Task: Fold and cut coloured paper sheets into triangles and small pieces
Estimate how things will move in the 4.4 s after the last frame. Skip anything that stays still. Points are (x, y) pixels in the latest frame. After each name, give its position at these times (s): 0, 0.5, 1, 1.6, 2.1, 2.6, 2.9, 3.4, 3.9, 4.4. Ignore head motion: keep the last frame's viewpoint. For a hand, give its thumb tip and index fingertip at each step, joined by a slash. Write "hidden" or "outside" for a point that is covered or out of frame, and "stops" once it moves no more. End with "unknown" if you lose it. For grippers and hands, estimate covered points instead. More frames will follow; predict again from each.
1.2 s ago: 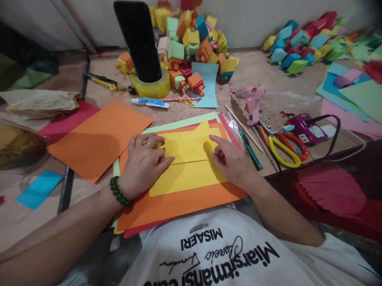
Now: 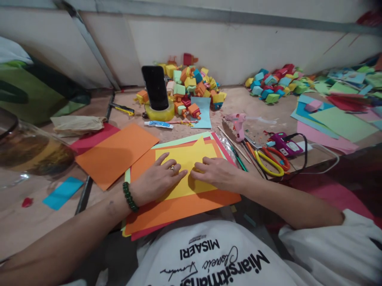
green craft knife: (238, 158) (238, 158) (238, 158) (238, 158) (238, 158) (238, 158) (238, 158) (238, 158) (248, 159) (248, 162)
yellow folded paper triangle: (188, 156) (195, 159) (190, 159) (191, 159) (191, 159) (189, 158) (188, 159) (191, 158) (195, 158) (199, 161)
left hand: (174, 175)/(186, 173) (174, 177)/(184, 174) (167, 179)/(178, 176) (169, 181)/(176, 176) (163, 183)/(170, 179) (165, 183)/(175, 175) (163, 187)/(173, 176) (163, 187)/(172, 179) (189, 168)/(188, 152) (198, 161)/(189, 162)
right hand: (203, 173)/(195, 174) (221, 170)/(215, 175) (204, 180)/(201, 181) (203, 180)/(198, 180) (222, 176)/(214, 178) (203, 183)/(198, 180) (225, 178)/(219, 178) (207, 186)/(207, 182) (243, 164)/(246, 166) (249, 168)/(244, 168)

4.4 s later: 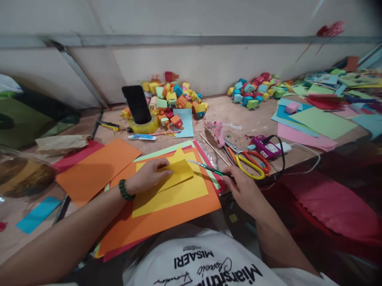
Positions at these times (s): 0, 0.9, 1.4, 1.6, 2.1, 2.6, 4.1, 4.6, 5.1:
green craft knife: (212, 169) (212, 183) (206, 185) (204, 187) (196, 191) (192, 192) (181, 198) (167, 213) (213, 161)
yellow folded paper triangle: (176, 171) hidden hidden (177, 174) (176, 175) (170, 179) hidden (167, 181) (163, 183)
right hand: (224, 174)/(221, 175) (223, 182)/(219, 182) (218, 185)/(214, 186) (215, 185)/(211, 187) (206, 190)/(203, 190) (208, 190)/(205, 189) (191, 199)/(189, 201) (188, 211)/(184, 211) (220, 166)/(220, 165)

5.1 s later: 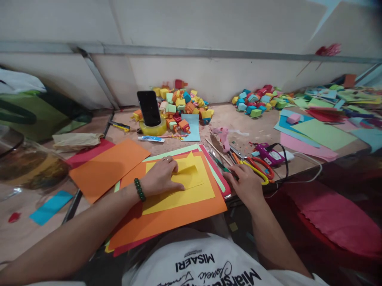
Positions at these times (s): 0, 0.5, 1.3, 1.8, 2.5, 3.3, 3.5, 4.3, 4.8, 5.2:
green craft knife: (220, 164) (230, 174) stops
yellow folded paper triangle: (185, 180) (185, 180) (176, 176) (144, 159) (141, 159) stops
yellow paper strip: (184, 164) (161, 151) (166, 147) stops
yellow square paper sheet: (180, 196) (180, 196) (180, 196) (176, 187) (189, 178) (180, 174) (180, 176) (164, 187) (163, 187) (160, 167)
left hand: (184, 187)/(176, 174) (160, 152)/(155, 140) (179, 175)/(179, 158) (155, 152)/(153, 150) (183, 193)/(184, 198) (173, 177)/(169, 184) (173, 178)/(170, 183) (180, 167)/(175, 171) (179, 172)/(178, 174) (169, 156)/(167, 160)
right hand: (227, 170)/(226, 169) (197, 191)/(191, 186) (198, 189)/(184, 183) (203, 211)/(195, 190) (212, 186)/(212, 181) (185, 164)/(191, 160) (182, 167)/(190, 164) (181, 173)/(184, 166) (183, 171)/(187, 177) (204, 151)/(209, 136)

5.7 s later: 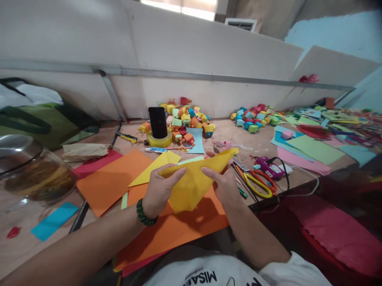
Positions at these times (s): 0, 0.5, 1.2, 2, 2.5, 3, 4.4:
yellow square paper sheet: (192, 181) (201, 191) (202, 194) (206, 191) (201, 190) (199, 170) (193, 175)
left hand: (189, 170)/(186, 171) (196, 180)/(193, 187) (198, 182)/(197, 186) (197, 182)/(195, 189) (193, 176)/(192, 178) (188, 168)/(188, 169) (175, 154)/(175, 151)
right hand: (203, 168)/(208, 153) (205, 173)/(212, 157) (206, 174)/(214, 157) (226, 157)/(228, 152) (215, 172)/(216, 151) (215, 165)/(215, 147) (215, 187)/(216, 189)

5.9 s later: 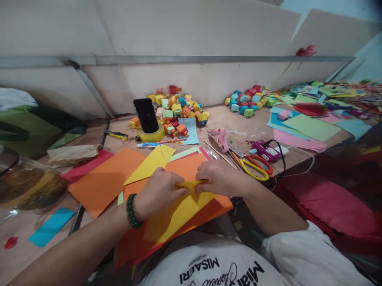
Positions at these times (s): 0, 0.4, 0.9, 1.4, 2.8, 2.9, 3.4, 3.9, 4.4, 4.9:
yellow square paper sheet: (179, 209) (185, 182) (193, 180) (193, 179) (196, 179) (195, 179) (196, 182) (197, 181) (197, 181) (201, 181)
left hand: (188, 188)/(180, 190) (186, 170)/(182, 172) (187, 173)/(182, 176) (186, 172)/(183, 174) (187, 171)/(188, 174) (187, 172)/(188, 175) (187, 172)/(185, 179) (187, 172)/(182, 175) (187, 174)/(182, 177) (188, 174)/(181, 180)
right hand: (197, 184)/(202, 182) (193, 164)/(191, 147) (194, 166)/(204, 147) (199, 166)/(208, 149) (198, 167)/(209, 152) (197, 168)/(208, 153) (211, 148)/(216, 138) (217, 148)/(224, 133) (222, 143)/(229, 131) (223, 143)/(232, 128)

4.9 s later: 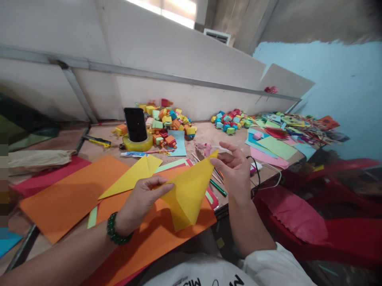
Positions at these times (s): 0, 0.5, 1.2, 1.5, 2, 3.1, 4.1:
yellow square paper sheet: (189, 193) (188, 194) (185, 195) (185, 194) (184, 193) (185, 195) (171, 211)
right hand: (211, 157)/(218, 145) (214, 156)/(222, 142) (189, 180)/(194, 163) (189, 177)/(195, 167) (188, 177)/(195, 166) (214, 156)/(221, 152) (192, 173)/(191, 168)

